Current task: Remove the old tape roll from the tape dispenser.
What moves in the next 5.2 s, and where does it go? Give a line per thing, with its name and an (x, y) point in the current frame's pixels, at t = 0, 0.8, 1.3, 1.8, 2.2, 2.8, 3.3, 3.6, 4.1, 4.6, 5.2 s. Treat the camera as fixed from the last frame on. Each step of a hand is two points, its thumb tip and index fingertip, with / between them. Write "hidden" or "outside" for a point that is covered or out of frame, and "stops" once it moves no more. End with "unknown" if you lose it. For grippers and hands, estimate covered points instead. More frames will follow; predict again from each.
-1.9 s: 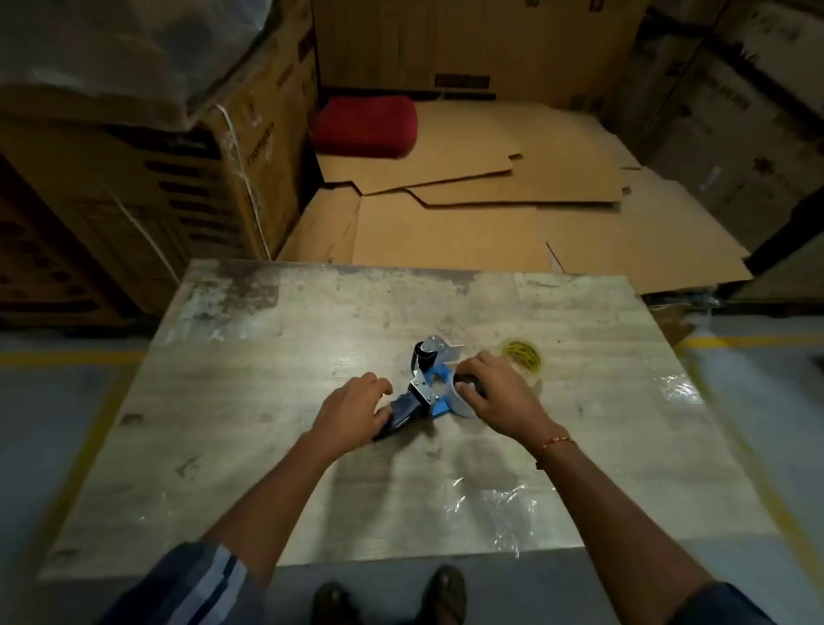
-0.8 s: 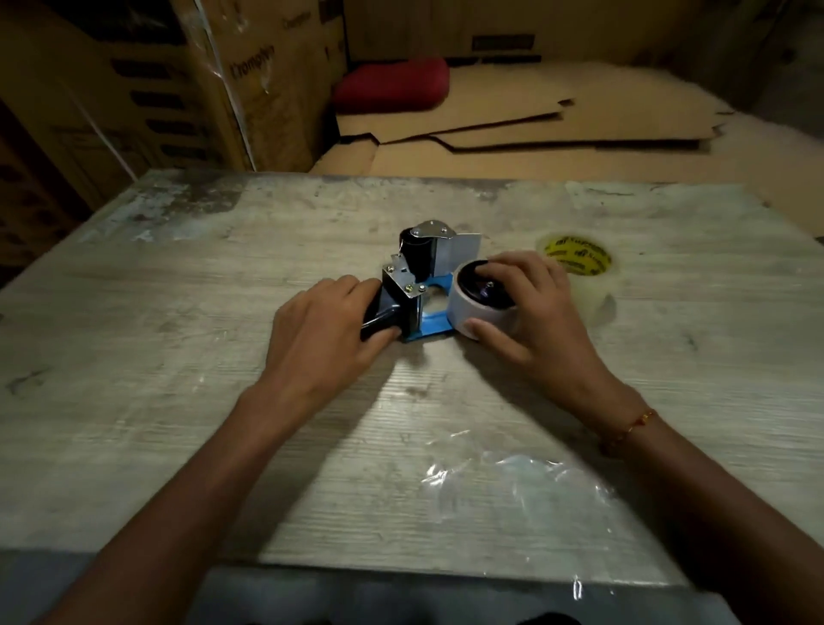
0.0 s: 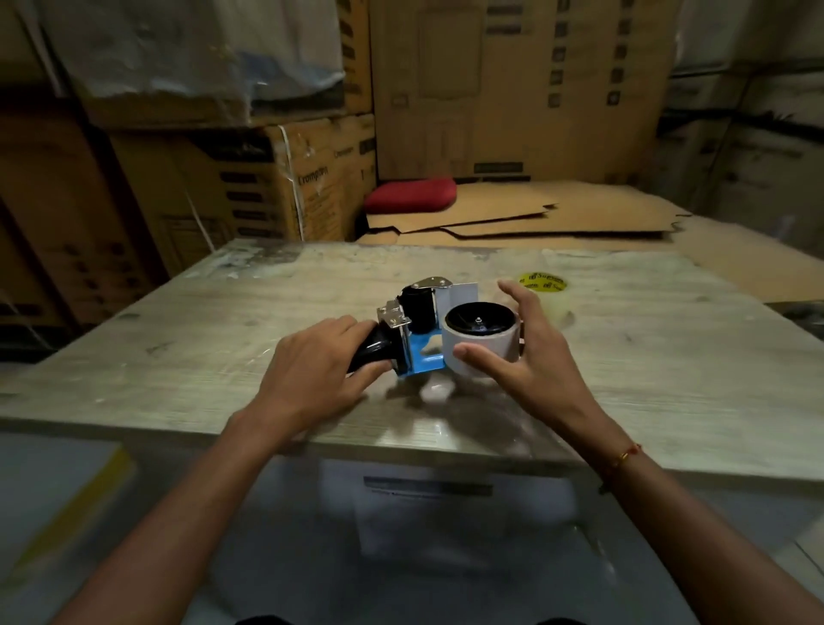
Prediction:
blue and black tape dispenser: (422, 335) (419, 336) (404, 322) stops
white empty tape roll: (480, 338) (458, 370) (435, 383) (435, 380) stops
left hand: (386, 362)/(372, 327) (379, 349)/(384, 305) (409, 340)/(407, 366) (420, 358)/(418, 334) (428, 407)/(420, 380) (443, 417)/(422, 377) (440, 413)/(420, 384) (442, 408)/(420, 383) (441, 409)/(418, 385) (440, 409)/(416, 388) (435, 412)/(420, 378)
right hand: (461, 349)/(499, 279) (459, 393)/(474, 328) (464, 353)/(454, 362) (458, 353)/(457, 348) (447, 402)/(450, 381) (441, 399)/(456, 340) (432, 404)/(449, 328) (433, 400)/(453, 333) (431, 395)/(455, 341) (431, 399)/(455, 324) (444, 399)/(457, 376)

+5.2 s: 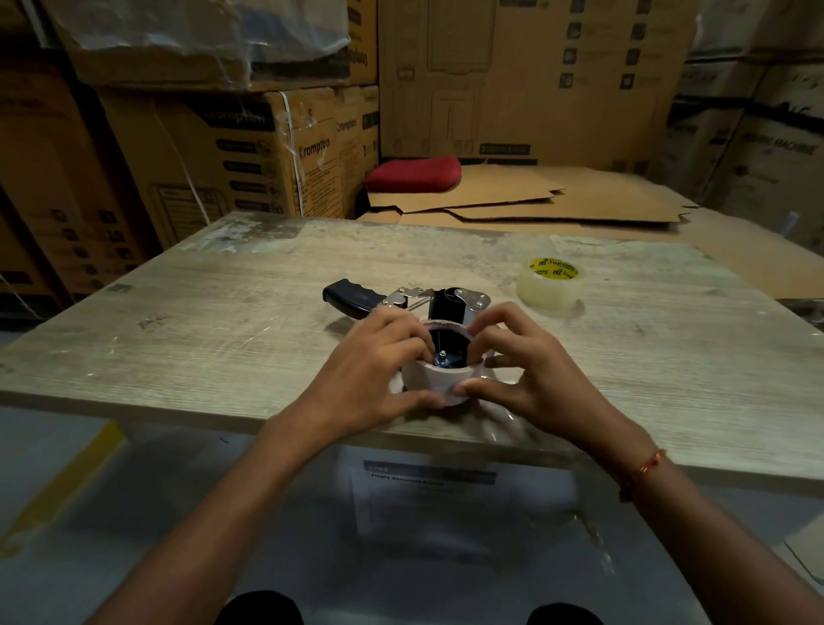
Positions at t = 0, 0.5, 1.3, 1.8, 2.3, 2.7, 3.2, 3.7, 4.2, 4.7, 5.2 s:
blue and black tape dispenser: (417, 303) (417, 303) (417, 303) (407, 310) (406, 309) (403, 309) (402, 310) (401, 309) (400, 306) (401, 308) (408, 320)
white empty tape roll: (445, 362) (439, 361) (440, 355) (439, 358) (438, 355) (438, 356) (437, 355) (437, 352) (433, 352) (439, 343) (480, 314)
left hand: (445, 400)/(428, 364) (434, 388)/(424, 364) (440, 390)/(441, 346) (454, 413)/(417, 319) (450, 407)/(420, 320) (449, 407)/(417, 317) (451, 407)/(416, 314) (450, 408)/(419, 322) (452, 401)/(423, 320) (449, 396)/(424, 317) (448, 397)/(420, 325)
right hand: (456, 387)/(469, 364) (449, 378)/(460, 364) (449, 379)/(463, 344) (434, 392)/(451, 313) (424, 389)/(449, 308) (427, 388)/(446, 313) (431, 385)/(449, 309) (426, 380)/(445, 306) (419, 385)/(444, 295) (422, 370)/(446, 295) (482, 312)/(494, 282)

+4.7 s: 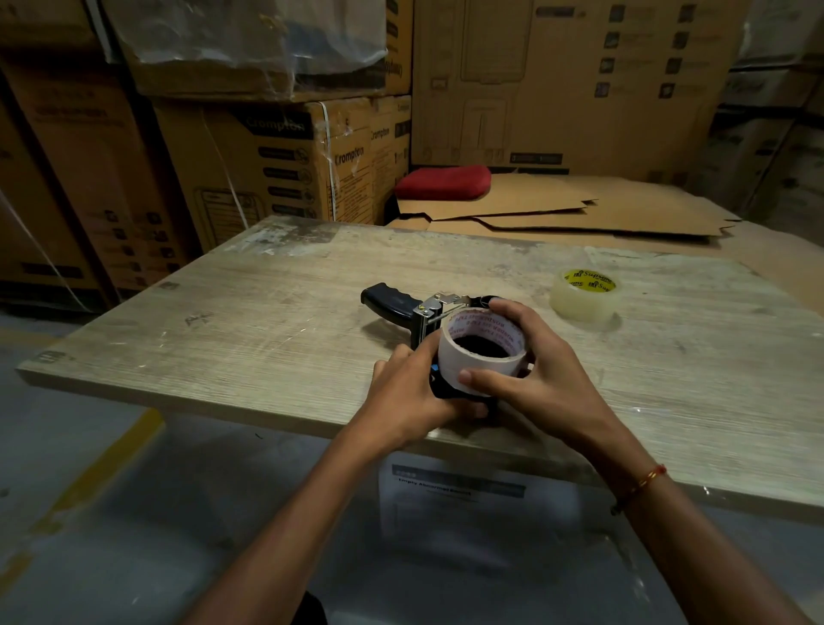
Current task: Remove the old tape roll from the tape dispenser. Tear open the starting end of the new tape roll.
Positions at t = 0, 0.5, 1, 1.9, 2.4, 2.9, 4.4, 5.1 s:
blue and black tape dispenser: (439, 314) (446, 326) (428, 300) (425, 288) stops
white empty tape roll: (482, 350) (528, 325) (580, 351) (597, 371) (571, 334) (561, 315) stops
clear tape roll with yellow core: (585, 295) (585, 295) (585, 295) (585, 295) (585, 295) (588, 293) (513, 355) (509, 354)
left hand: (484, 404)/(461, 324) (483, 405)/(455, 332) (457, 352)/(419, 310) (551, 373)/(549, 343) (527, 307)/(522, 294) (545, 335)/(511, 281) (505, 346)/(492, 335) (500, 352)/(507, 342)
right hand: (460, 377)/(485, 303) (524, 321)/(534, 292) (597, 318)/(557, 330) (551, 391)/(600, 315) (599, 317)/(602, 303) (597, 313)/(602, 295) (522, 345)/(529, 326) (502, 375)/(529, 320)

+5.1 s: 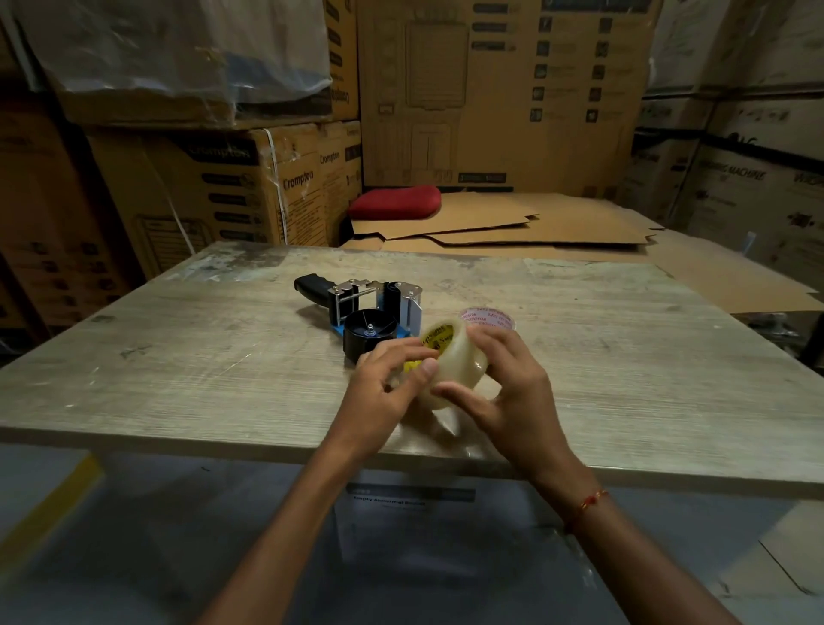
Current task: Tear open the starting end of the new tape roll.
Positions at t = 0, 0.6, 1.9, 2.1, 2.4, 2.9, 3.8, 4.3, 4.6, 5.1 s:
clear tape roll with yellow core: (444, 363) (439, 374) (425, 367) (434, 361) (433, 361) (432, 363) stops
left hand: (434, 362)/(442, 352) (395, 389)/(416, 374) (398, 341)/(428, 323) (396, 330)/(409, 330) (432, 343)/(415, 336) (409, 343)/(399, 347) (418, 350)/(398, 342) (397, 333)/(391, 338) (399, 345)/(396, 354) (408, 370)/(397, 370)
right hand: (437, 384)/(461, 331) (446, 371)/(451, 326) (453, 380)/(444, 334) (443, 371)/(446, 333) (441, 372)/(445, 330) (428, 375)/(442, 329) (419, 383)/(430, 330) (414, 387)/(428, 332) (416, 401)/(432, 344) (423, 395)/(439, 340)

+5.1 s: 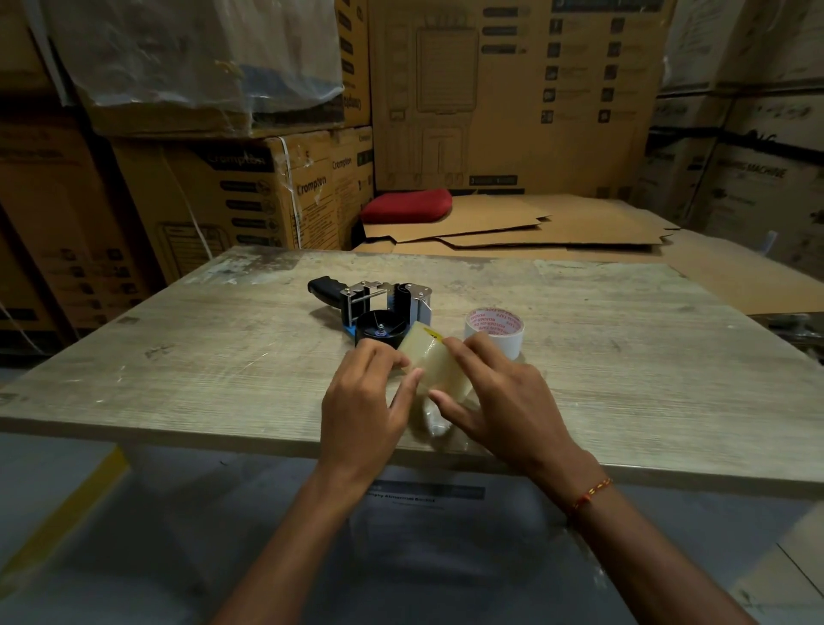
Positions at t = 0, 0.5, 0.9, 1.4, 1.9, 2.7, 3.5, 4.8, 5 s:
clear tape roll with yellow core: (435, 362) (444, 363) (442, 362) (440, 358) (438, 362) (435, 364) (449, 361) (454, 373) (450, 376)
left hand: (417, 368)/(406, 368) (414, 364)/(415, 370) (398, 357)/(401, 360) (396, 338)/(402, 340) (412, 338)/(411, 345) (388, 332)/(394, 339) (394, 334)/(399, 346) (394, 344)/(399, 354) (391, 360)/(398, 366)
right hand: (432, 392)/(448, 339) (443, 390)/(451, 337) (442, 388)/(446, 338) (436, 384)/(445, 331) (428, 392)/(437, 335) (439, 394)/(442, 341) (455, 363)/(458, 334) (475, 371)/(456, 361) (470, 381)/(455, 378)

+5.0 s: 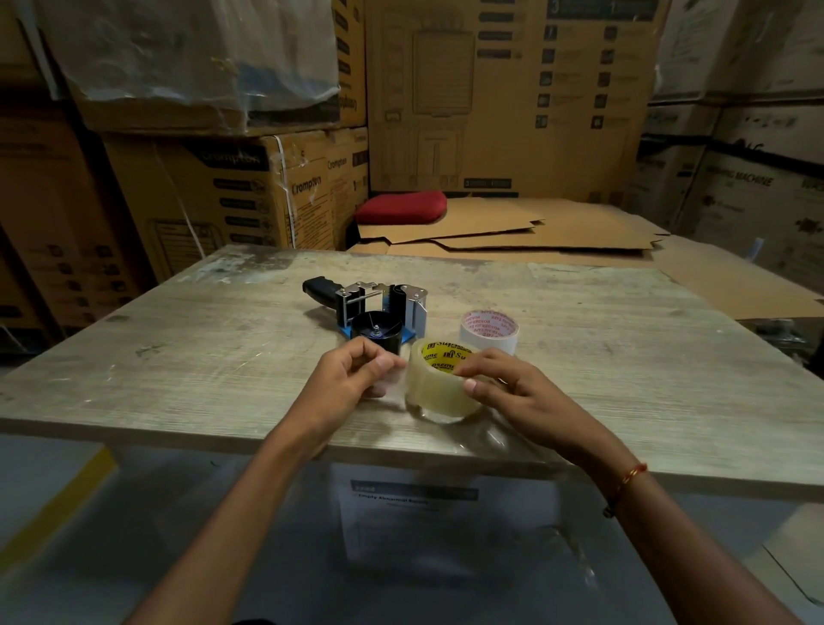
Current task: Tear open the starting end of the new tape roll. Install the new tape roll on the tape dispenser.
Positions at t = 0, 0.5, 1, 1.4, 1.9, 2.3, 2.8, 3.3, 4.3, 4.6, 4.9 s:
blue and black tape dispenser: (371, 312) (371, 312) (373, 310) (380, 327) (402, 362) (396, 362) (397, 360) (397, 362) (396, 361) (393, 364) (390, 370)
clear tape roll with yellow core: (445, 378) (447, 381) (450, 357) (465, 337) (469, 341) (462, 346) (461, 347) (463, 349) (454, 373) stops
left hand: (387, 361)/(393, 367) (395, 373)/(405, 354) (381, 327)/(378, 320) (419, 365)/(404, 339) (370, 315)/(374, 310) (353, 336)/(352, 343) (369, 351)/(361, 350) (375, 364)/(367, 343) (375, 372)/(367, 346) (380, 375)/(365, 354) (377, 384)/(358, 364)
right hand: (466, 382)/(450, 379) (471, 398)/(451, 385) (467, 358)/(463, 358) (489, 341)/(478, 342) (485, 347)/(484, 343) (463, 358)/(467, 346) (443, 352)/(452, 299) (444, 366)/(470, 291) (435, 404)/(454, 330) (421, 386)/(461, 343) (450, 392)/(458, 351)

